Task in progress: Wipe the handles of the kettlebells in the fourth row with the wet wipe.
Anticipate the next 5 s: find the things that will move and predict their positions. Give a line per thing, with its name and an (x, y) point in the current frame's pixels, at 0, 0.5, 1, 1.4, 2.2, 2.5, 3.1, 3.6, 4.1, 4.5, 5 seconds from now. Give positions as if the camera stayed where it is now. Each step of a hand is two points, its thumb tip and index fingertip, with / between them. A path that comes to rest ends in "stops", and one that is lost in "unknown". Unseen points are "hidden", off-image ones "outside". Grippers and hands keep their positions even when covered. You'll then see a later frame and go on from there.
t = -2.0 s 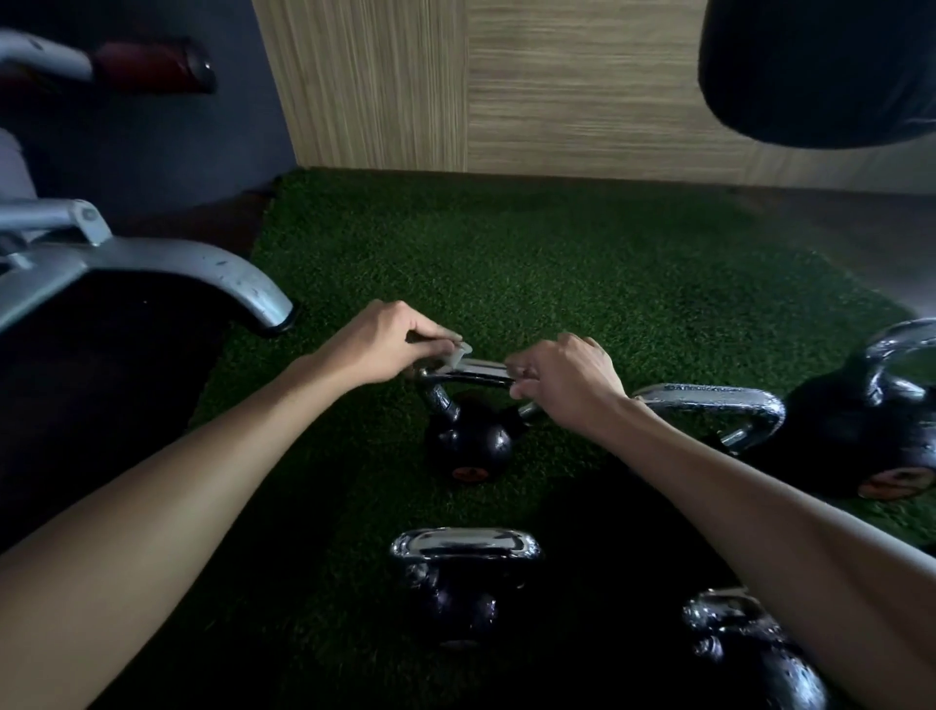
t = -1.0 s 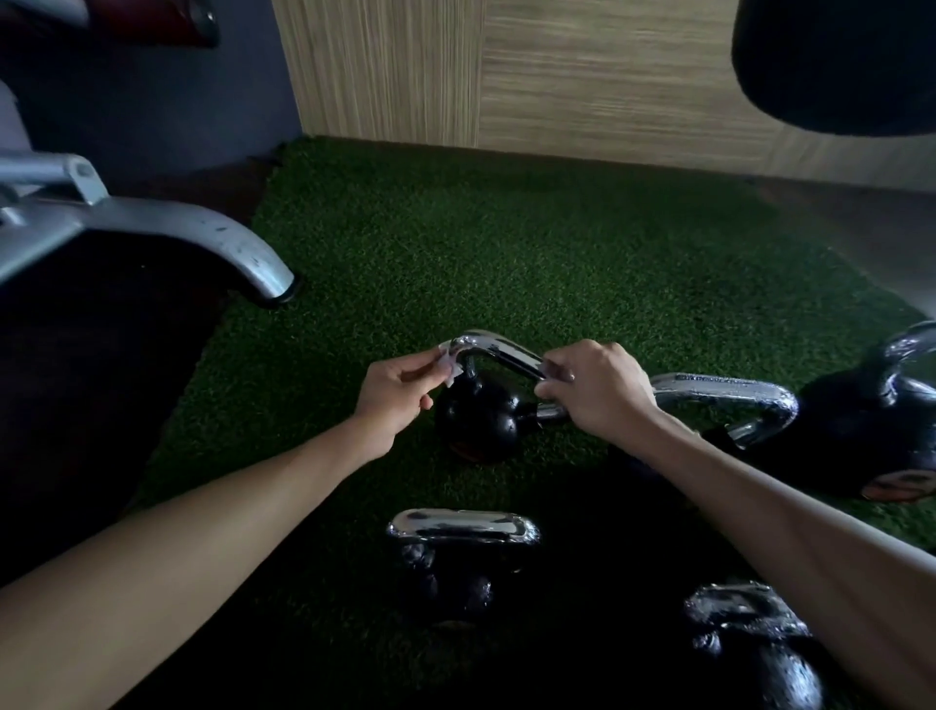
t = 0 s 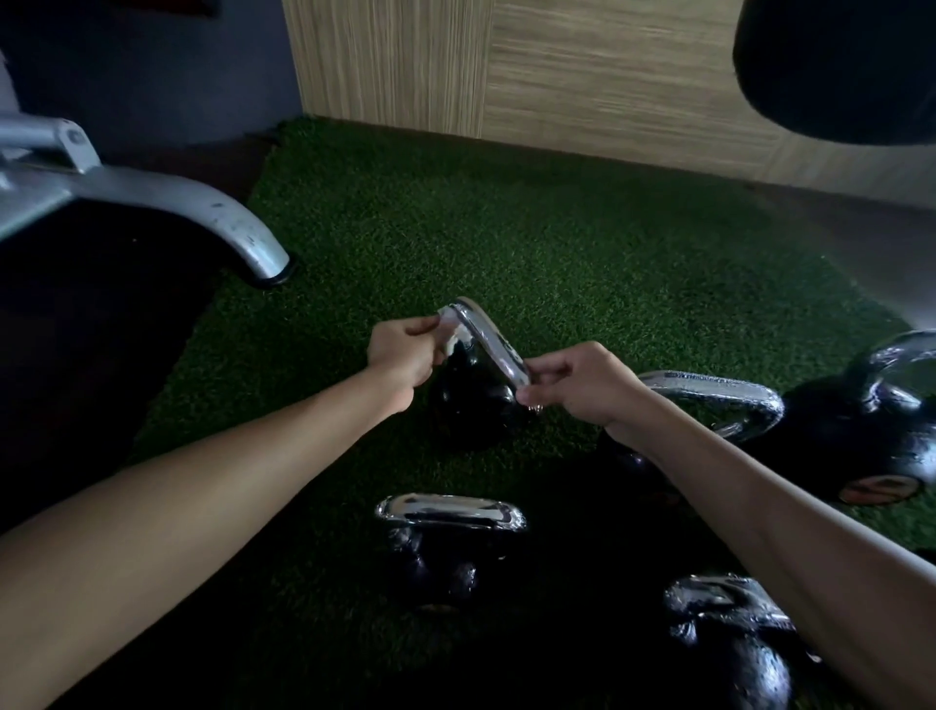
white wet wipe: (449, 328) (478, 321) (505, 349) (523, 384) (495, 337) (532, 296) (578, 319) (478, 330) (446, 326) (453, 311) (442, 345)
small black kettlebell with chrome handle: (480, 378) (478, 374) (482, 373) (484, 367) (482, 383) (491, 379) (481, 378) (460, 392) (459, 391) (470, 383) (461, 388)
left hand: (457, 321)/(452, 323) (481, 321)/(468, 314) (517, 350)/(502, 351) (529, 398)/(515, 403) (501, 356)/(478, 324) (515, 343)/(511, 273) (514, 336)/(440, 284) (454, 399)/(401, 311) (453, 402)/(405, 308) (466, 408)/(426, 292) (444, 411)/(411, 297)
right hand: (512, 397)/(512, 370) (535, 390)/(516, 351) (531, 387)/(512, 355) (530, 391)/(513, 360) (511, 335)/(513, 335) (523, 302)/(527, 314) (574, 317)/(584, 332) (477, 330)/(488, 339) (445, 319)/(449, 335) (452, 318)/(455, 328) (444, 364)/(440, 344)

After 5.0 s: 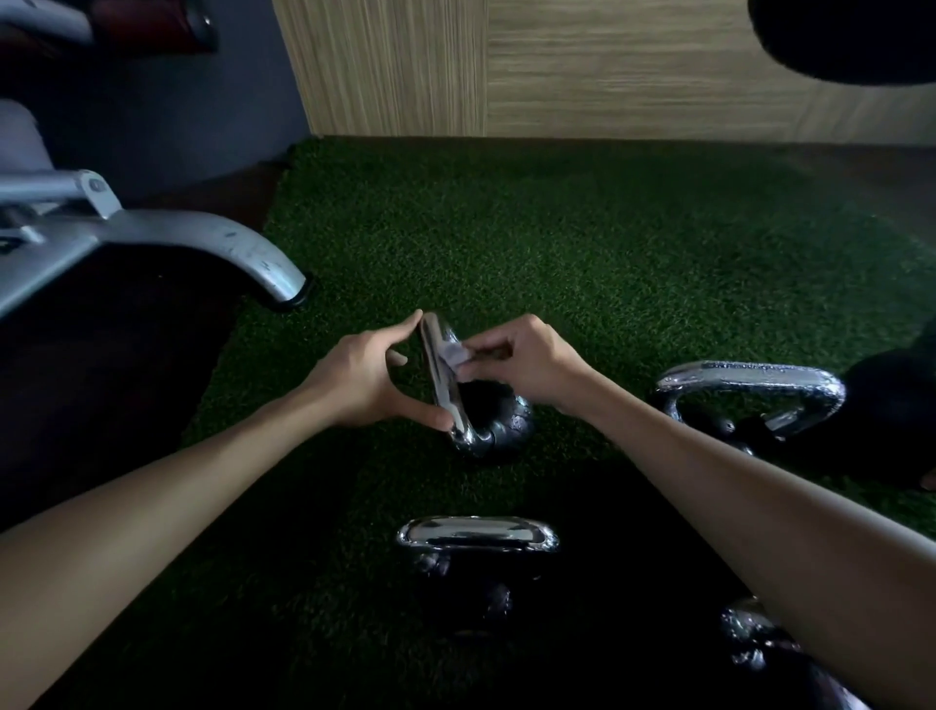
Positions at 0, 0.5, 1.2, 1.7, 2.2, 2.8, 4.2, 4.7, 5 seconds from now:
white wet wipe: (455, 354) (451, 429) (464, 409) (447, 416) (435, 391) (432, 344) (575, 296) (520, 290) (517, 315)
small black kettlebell with chrome handle: (478, 398) (462, 395) (457, 394) (458, 394) (460, 397) (461, 398) (516, 392) (495, 388) (474, 396)
left hand: (460, 426)/(419, 307) (431, 427)/(404, 312) (422, 430)/(402, 313) (424, 431)/(406, 311) (421, 429)/(403, 312) (424, 429)/(402, 314) (535, 379)/(483, 313) (472, 366)/(472, 309) (417, 340)/(447, 300)
right hand: (458, 374)/(453, 353) (466, 435)/(453, 416) (468, 407)/(458, 407) (447, 425)/(438, 420) (434, 407)/(430, 394) (437, 348)/(430, 341) (582, 295)/(586, 288) (519, 290)/(523, 278) (535, 319)/(526, 309)

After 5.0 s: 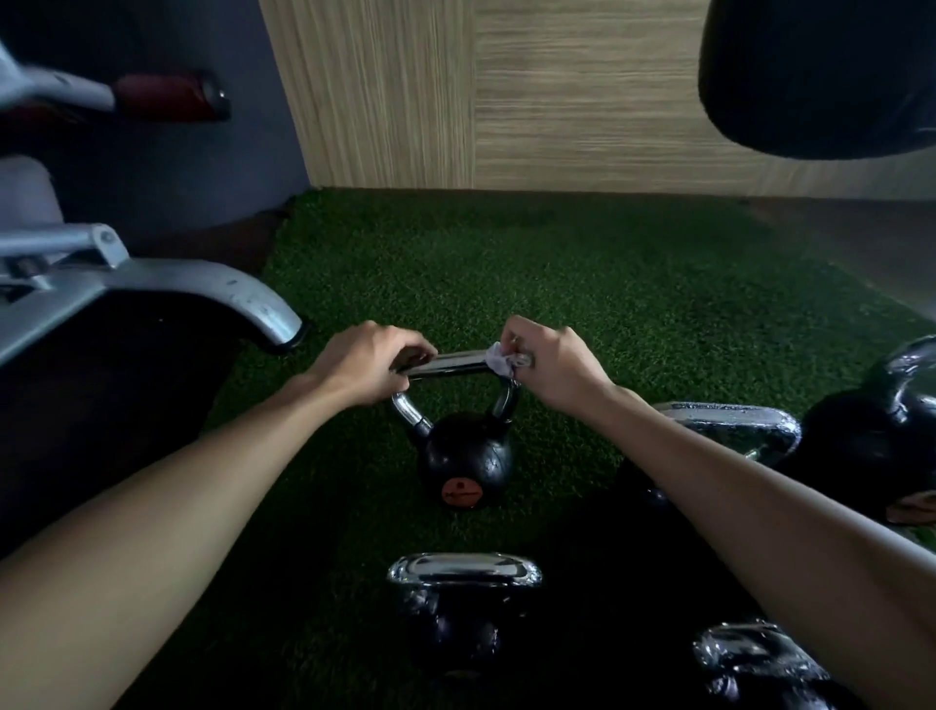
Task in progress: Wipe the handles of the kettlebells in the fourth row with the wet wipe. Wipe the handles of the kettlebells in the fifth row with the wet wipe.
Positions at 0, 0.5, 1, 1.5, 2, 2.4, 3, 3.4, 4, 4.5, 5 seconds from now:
white wet wipe: (502, 360) (531, 387) (529, 388) (701, 364) (714, 413) (712, 415) (765, 411) (756, 417) (748, 473) (827, 438) (785, 405)
small black kettlebell with chrome handle: (462, 436) (471, 454) (471, 453) (474, 443) stops
small black kettlebell with chrome handle: (703, 464) (703, 464) (703, 464) (703, 464) (703, 464) (703, 464) (711, 478) (701, 472) (691, 469) (761, 487) (768, 487)
left hand: (409, 383)/(437, 347) (423, 404)/(454, 369) (420, 404)/(453, 369) (621, 400)/(629, 382) (682, 423)/(671, 402) (688, 422)/(671, 408) (718, 432)/(697, 392) (694, 444)/(671, 409) (674, 434)/(665, 401) (824, 427)/(813, 362) (808, 406)/(780, 371)
right hand: (518, 364)/(509, 355) (553, 393)/(514, 365) (540, 395)/(512, 376) (703, 379)/(703, 357) (737, 412)/(709, 402) (722, 415)/(709, 403) (767, 404)/(759, 405) (753, 413)/(746, 403) (744, 462)/(744, 446) (826, 429)/(846, 439) (801, 397)/(791, 417)

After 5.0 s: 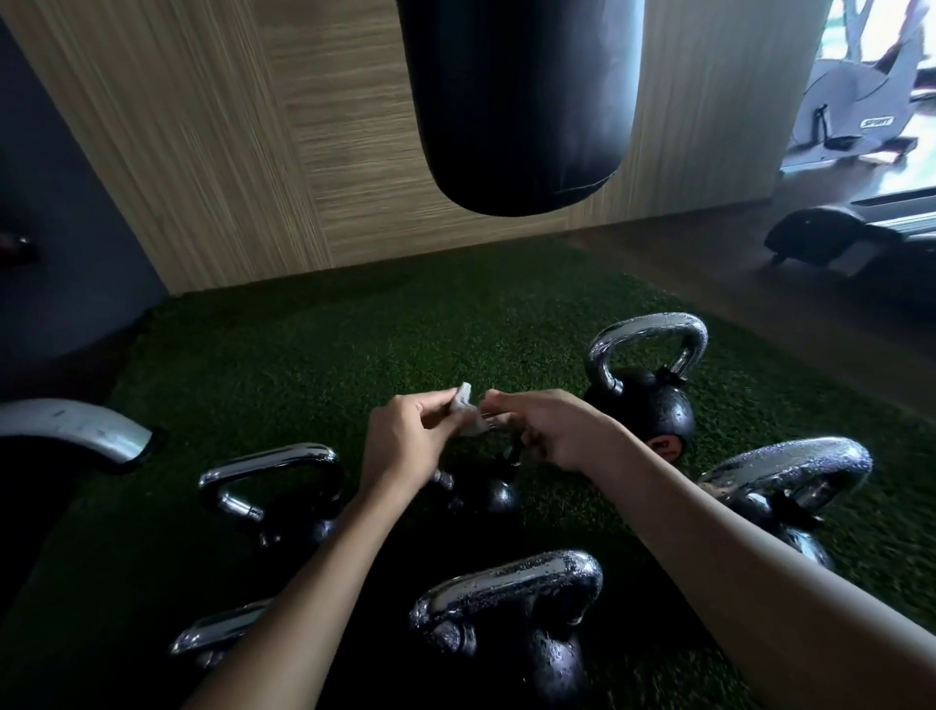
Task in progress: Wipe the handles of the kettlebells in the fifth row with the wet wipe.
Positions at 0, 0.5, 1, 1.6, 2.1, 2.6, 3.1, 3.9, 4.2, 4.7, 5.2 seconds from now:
white wet wipe: (467, 410) (459, 427) (461, 435) (459, 449) (456, 434) (459, 419) (466, 416) (511, 491) (499, 493) (498, 431) (546, 413)
small black kettlebell with chrome handle: (477, 474) (479, 477) (498, 473) (490, 473) (487, 468) (481, 466) (481, 461) (490, 460) stops
left hand: (475, 408)/(463, 386) (459, 416)/(466, 411) (464, 426)/(466, 413) (455, 440)/(451, 441) (446, 431)/(439, 430) (462, 411)/(453, 413) (473, 418)/(460, 415) (518, 497)/(503, 485) (509, 496)/(496, 484) (486, 433)/(488, 430) (513, 418)/(465, 399)
right hand: (484, 401)/(484, 417) (479, 427)/(466, 406) (530, 436)/(519, 415) (516, 454)/(540, 458) (531, 480)/(506, 442) (506, 470)/(496, 464) (510, 471)/(482, 454) (524, 471)/(502, 461) (519, 475)/(499, 456) (497, 442)/(493, 412) (540, 413)/(547, 396)

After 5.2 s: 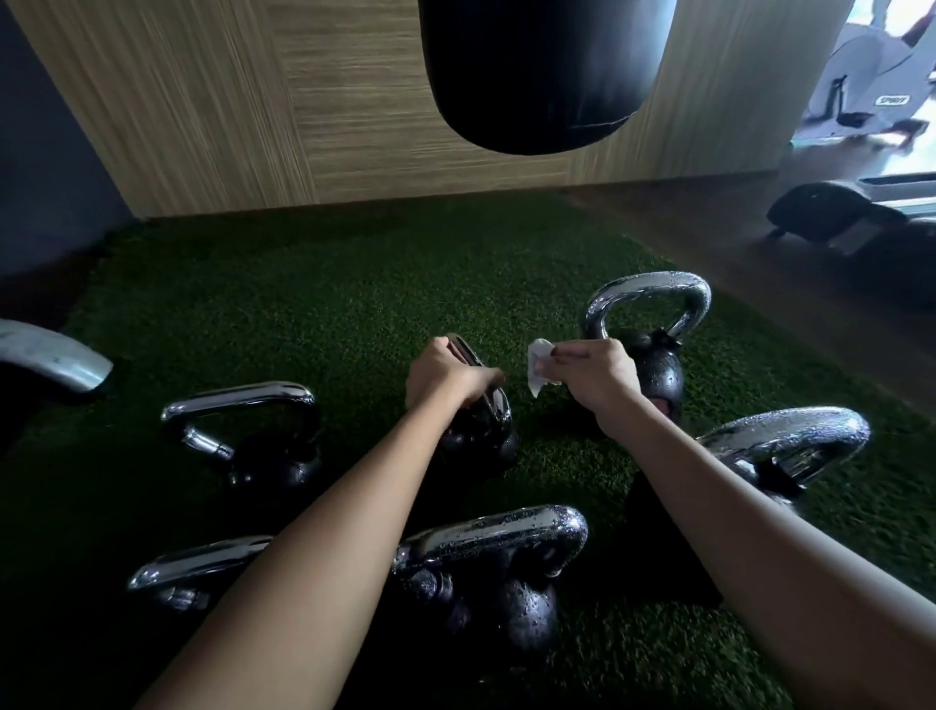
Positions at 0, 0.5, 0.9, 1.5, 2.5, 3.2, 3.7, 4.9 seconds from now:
white wet wipe: (540, 366) (482, 375) (443, 382) (414, 373) (439, 463) (439, 449) (425, 441) (417, 385)
small black kettlebell with chrome handle: (480, 414) (462, 416) (449, 420) (445, 420) (438, 424) stops
left hand: (506, 369)/(455, 346) (454, 400)/(406, 356) (430, 414)/(395, 362) (426, 434)/(409, 393) (414, 459)/(387, 373) (416, 460)/(381, 376) (412, 461)/(380, 376) (390, 466)/(378, 403)
right hand: (534, 366)/(542, 348) (481, 373)/(485, 365) (440, 377)/(441, 378) (418, 377)/(418, 378) (443, 467)/(438, 452) (440, 449)/(433, 448) (425, 449)/(424, 444) (420, 382)/(430, 394)

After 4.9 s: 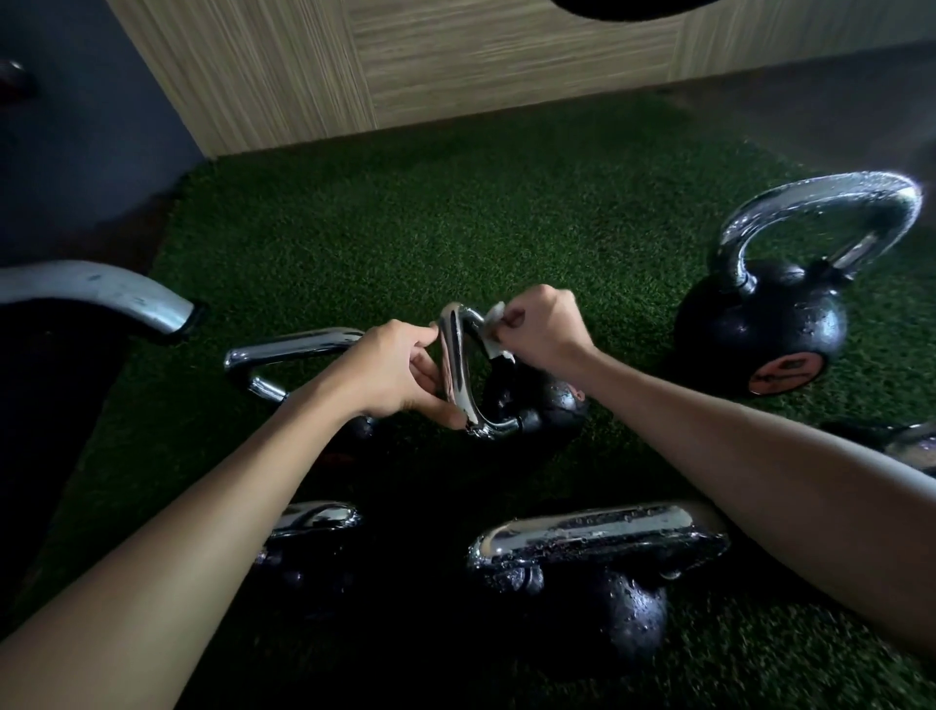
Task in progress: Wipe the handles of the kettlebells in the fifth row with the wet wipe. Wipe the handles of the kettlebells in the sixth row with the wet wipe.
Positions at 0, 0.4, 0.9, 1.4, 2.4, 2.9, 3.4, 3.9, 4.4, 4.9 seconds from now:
white wet wipe: (494, 332) (480, 348) (616, 282) (608, 293) (603, 308) (609, 299) (630, 517) (623, 537) (679, 516) (694, 527)
small black kettlebell with chrome handle: (516, 384) (514, 386) (554, 372) (554, 379) (550, 386) (546, 383) (555, 405) stops
left hand: (467, 430)/(450, 353) (474, 428)/(456, 372) (542, 356)/(539, 300) (502, 357)/(535, 299) (488, 348)/(517, 307) (505, 344)/(532, 295) (535, 529)/(540, 523) (547, 541)/(548, 534) (564, 568)/(536, 549) (594, 563)/(585, 502)
right hand: (498, 328)/(510, 343) (476, 346)/(490, 349) (610, 285)/(622, 284) (606, 301)/(604, 290) (598, 316)/(589, 307) (611, 299)/(603, 299) (631, 507)/(650, 532) (641, 535)/(599, 499) (697, 517)/(664, 496) (704, 529)/(685, 507)

